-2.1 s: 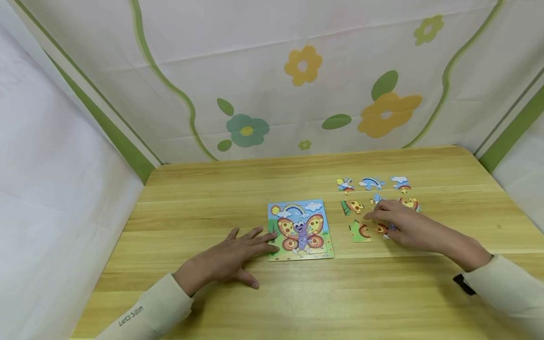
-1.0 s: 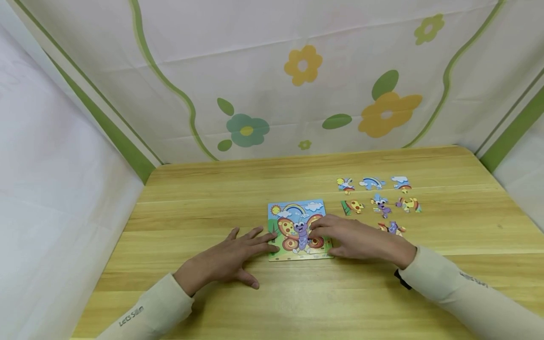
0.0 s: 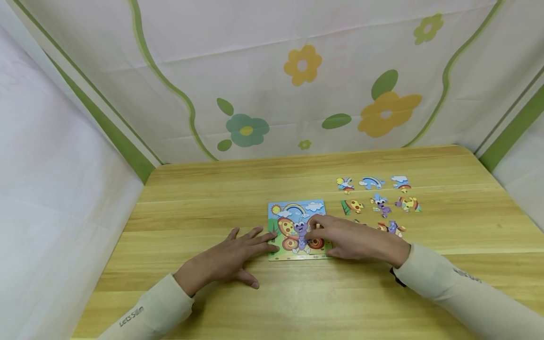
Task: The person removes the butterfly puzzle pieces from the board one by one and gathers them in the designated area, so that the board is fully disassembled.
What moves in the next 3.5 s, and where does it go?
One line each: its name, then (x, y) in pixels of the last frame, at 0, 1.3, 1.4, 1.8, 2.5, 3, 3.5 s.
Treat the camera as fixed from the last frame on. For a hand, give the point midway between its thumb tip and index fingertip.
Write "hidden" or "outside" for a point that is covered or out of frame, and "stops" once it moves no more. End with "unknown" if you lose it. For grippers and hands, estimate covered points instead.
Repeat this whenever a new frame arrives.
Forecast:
corner puzzle piece with red wing: (318, 244) (323, 240) (330, 239) (367, 230) (414, 224) (422, 227) (423, 228)
right hand: (316, 250) (327, 244) (333, 242) (370, 232) (416, 229) (424, 230) (425, 231)

